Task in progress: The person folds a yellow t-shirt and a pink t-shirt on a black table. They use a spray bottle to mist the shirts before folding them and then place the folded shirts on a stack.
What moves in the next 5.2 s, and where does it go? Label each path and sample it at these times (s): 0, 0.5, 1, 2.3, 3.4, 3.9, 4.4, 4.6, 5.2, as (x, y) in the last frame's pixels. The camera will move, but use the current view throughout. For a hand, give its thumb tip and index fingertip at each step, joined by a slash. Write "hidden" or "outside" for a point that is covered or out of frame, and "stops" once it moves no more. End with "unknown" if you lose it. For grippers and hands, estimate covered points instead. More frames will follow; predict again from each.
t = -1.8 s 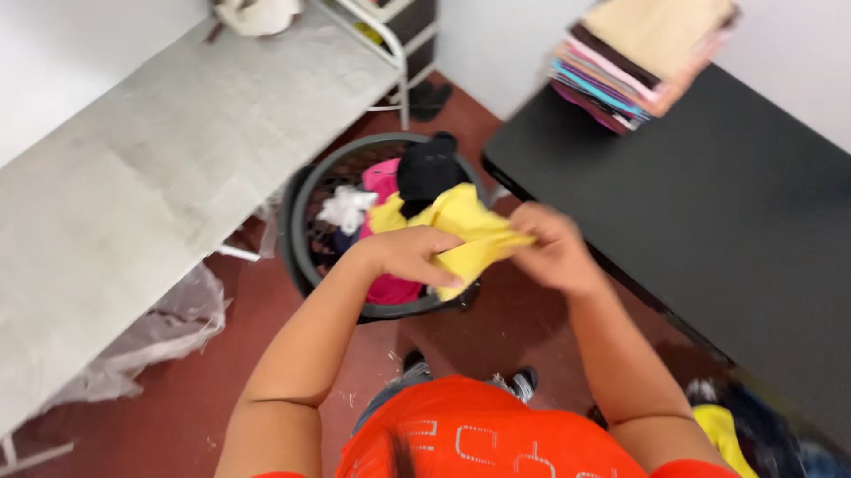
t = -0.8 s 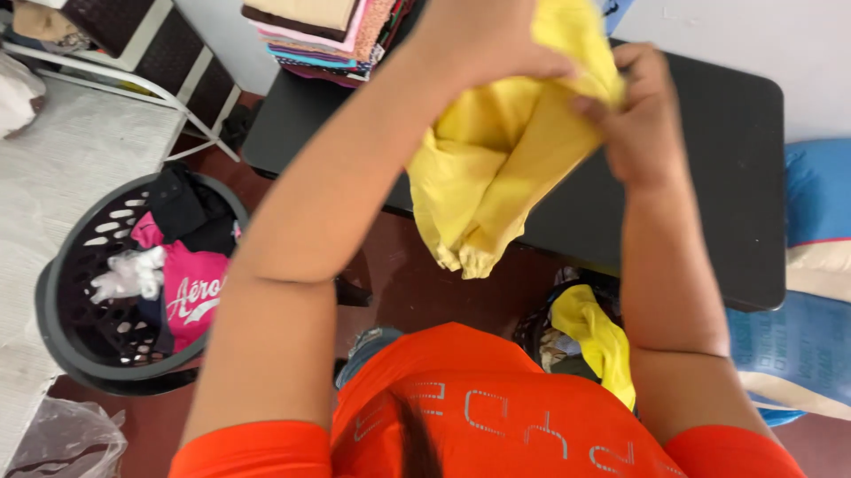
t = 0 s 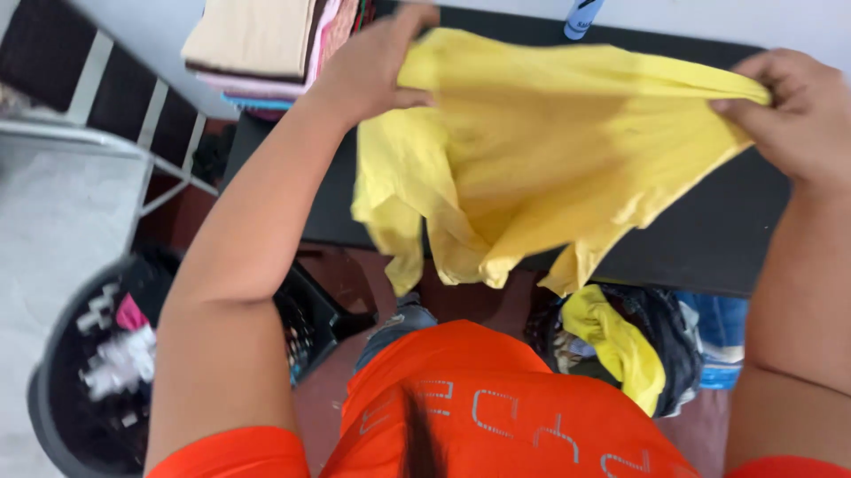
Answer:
yellow long-sleeved t-shirt: (539, 139) (637, 138) (531, 105) (499, 116) (509, 120) (512, 115) (512, 101) (514, 87) (500, 92)
blue spray bottle: (582, 16) (582, 16) (582, 16) (582, 16) (582, 16) (582, 16) (582, 16) (582, 16) outside
left hand: (422, 105)/(429, 21) (507, 122)/(508, 114) (405, 99)/(397, 83) (443, 39)/(436, 10) (444, 145)/(437, 110) (440, 76)/(434, 38) (459, 39)/(446, 7) (441, 68)/(436, 29) (411, 170)/(384, 145)

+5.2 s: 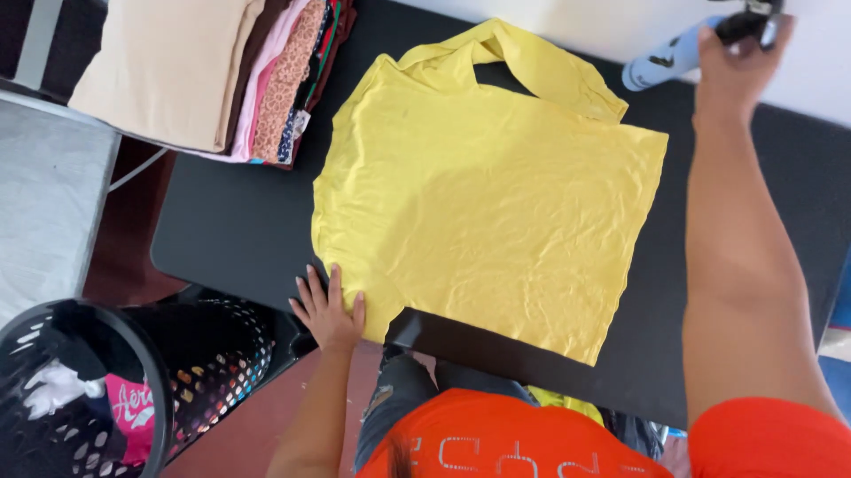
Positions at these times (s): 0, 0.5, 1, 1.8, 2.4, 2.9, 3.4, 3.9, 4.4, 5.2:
yellow long-sleeved t-shirt: (485, 199) (485, 199) (482, 184) (485, 190) (462, 215) stops
blue spray bottle: (681, 56) (571, 336) (479, 278) (498, 426) (529, 341) (475, 239) (396, 232) (501, 360) (592, 366) (727, 258)
left hand: (362, 293)/(334, 267) (360, 296)/(325, 268) (367, 277)/(363, 271) (351, 270)/(351, 270) (355, 291)/(330, 264) (374, 305)/(350, 254) (381, 312)/(354, 255) stops
right hand: (707, 37)/(789, 10) (574, 293)/(582, 265) (482, 219)/(491, 220) (527, 371)/(521, 364) (561, 284)/(576, 283) (481, 184)/(489, 176) (359, 189)/(369, 163) (469, 313)/(462, 277) (589, 300)/(599, 286) (749, 212)/(818, 208)

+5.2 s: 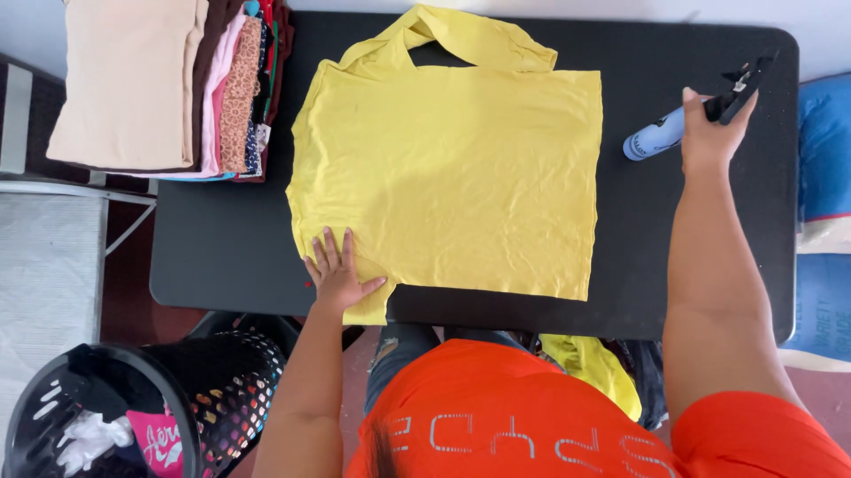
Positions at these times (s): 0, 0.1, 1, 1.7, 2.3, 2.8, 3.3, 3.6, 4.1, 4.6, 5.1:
yellow long-sleeved t-shirt: (445, 173) (445, 173) (460, 161) (453, 170) (454, 160) (460, 151) (456, 143) (456, 144) (453, 143) (455, 148) (452, 151)
left hand: (382, 280)/(345, 232) (382, 281)/(345, 233) (376, 318)/(362, 310) (359, 358)/(347, 349) (308, 179)/(301, 154) (337, 141)/(329, 120) (353, 223)/(347, 196) (381, 218)/(371, 189) (386, 215)/(370, 183) (383, 227)/(373, 194) (313, 263)/(285, 248)
right hand: (692, 96)/(748, 75) (681, 103)/(753, 84) (577, 285)/(580, 258) (584, 265)/(579, 258) (588, 213)/(592, 205) (592, 203)/(594, 200) (589, 194)/(602, 190) (510, 182)/(531, 166) (469, 218)/(487, 182) (556, 226)/(581, 193) (529, 229)/(528, 200)

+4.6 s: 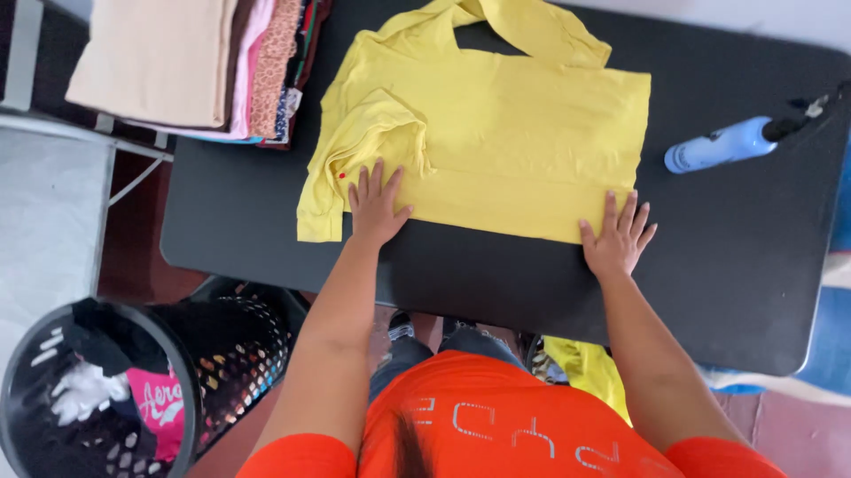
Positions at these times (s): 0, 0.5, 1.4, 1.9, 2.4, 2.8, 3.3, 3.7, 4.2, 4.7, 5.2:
yellow long-sleeved t-shirt: (485, 135) (478, 145) (439, 150) (398, 155) (424, 142) (450, 139) (458, 143) (459, 140) (457, 139) (449, 142) (450, 169)
left hand: (405, 207)/(399, 173) (330, 236)/(304, 218) (322, 162)/(306, 143) (357, 159)/(337, 120) (322, 170)/(325, 158) (329, 203)/(335, 202) (355, 217)/(348, 209) (432, 199)/(437, 167) (425, 202)/(431, 165) (365, 214)/(356, 180) (344, 161)/(339, 140)
right hand: (581, 225)/(610, 194) (551, 226)/(555, 196) (356, 148)/(392, 130) (349, 43)/(358, 29) (606, 67)/(611, 67) (612, 184)/(617, 181) (605, 217)/(626, 204) (434, 203)/(441, 169) (533, 224)/(566, 181) (544, 219)/(560, 183) (563, 164)/(575, 140)

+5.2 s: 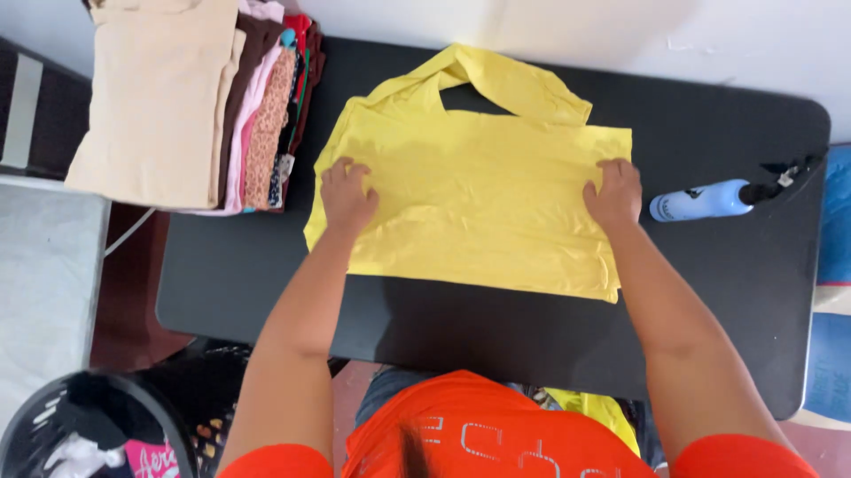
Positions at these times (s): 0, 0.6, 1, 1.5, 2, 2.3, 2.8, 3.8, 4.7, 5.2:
yellow long-sleeved t-shirt: (476, 197) (489, 173) (478, 168) (460, 212) (453, 220) (440, 215) (455, 189) (473, 201) (463, 201) (450, 205)
left hand: (372, 192)/(367, 172) (396, 99)/(384, 79) (376, 74)/(369, 64) (355, 200)/(346, 185) (346, 227)/(338, 215) (339, 183)/(337, 166) (373, 173)/(351, 143) (384, 177)/(384, 153) (371, 209)/(380, 183) (385, 210)/(393, 199)
right hand: (586, 188)/(597, 166) (615, 121)/(617, 116) (637, 126)/(635, 124) (603, 211)/(605, 208) (594, 245)/(595, 230) (456, 212)/(465, 178) (524, 182)/(544, 147) (436, 169)/(435, 157) (443, 141)/(442, 117) (499, 138)/(513, 129)

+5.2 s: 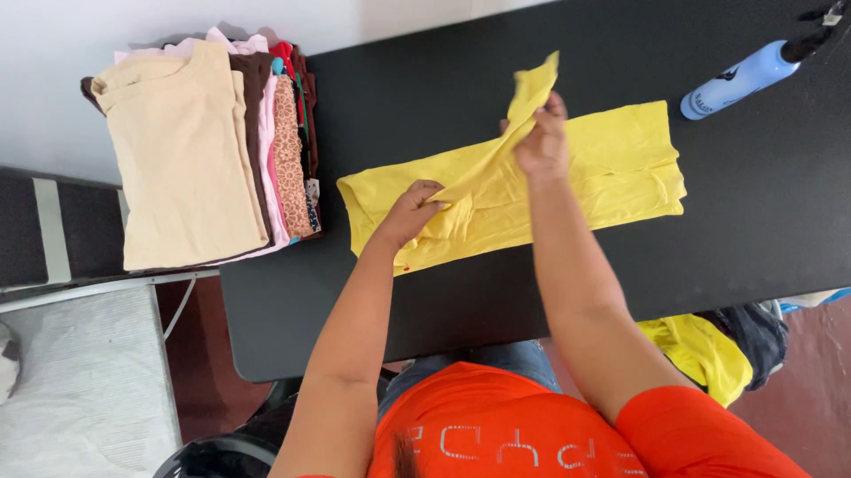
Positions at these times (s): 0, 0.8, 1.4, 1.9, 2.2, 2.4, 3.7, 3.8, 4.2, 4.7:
yellow long-sleeved t-shirt: (509, 186) (533, 179) (540, 177) (536, 174) (535, 166) (541, 164) (525, 180) stops
blue spray bottle: (747, 76) (747, 76) (747, 76) (747, 76) (747, 76) (747, 76) (756, 93) (757, 97) (675, 264) (591, 216)
left hand: (441, 208)/(446, 196) (444, 214)/(441, 204) (423, 205)/(418, 191) (407, 202)/(414, 178) (472, 182)/(464, 151) (488, 178)/(471, 147) (426, 253)/(417, 230) (420, 264)/(411, 241) (397, 281)/(391, 257) (381, 272)/(382, 251)
right hand: (537, 108)/(549, 94) (690, 149)/(728, 110) (674, 113)/(695, 84) (678, 125)/(702, 103) (550, 148)/(557, 123) (492, 171)/(486, 145) (788, 71)/(823, 61) (805, 72)/(838, 63) (684, 241)/(690, 178) (586, 182)/(593, 175)

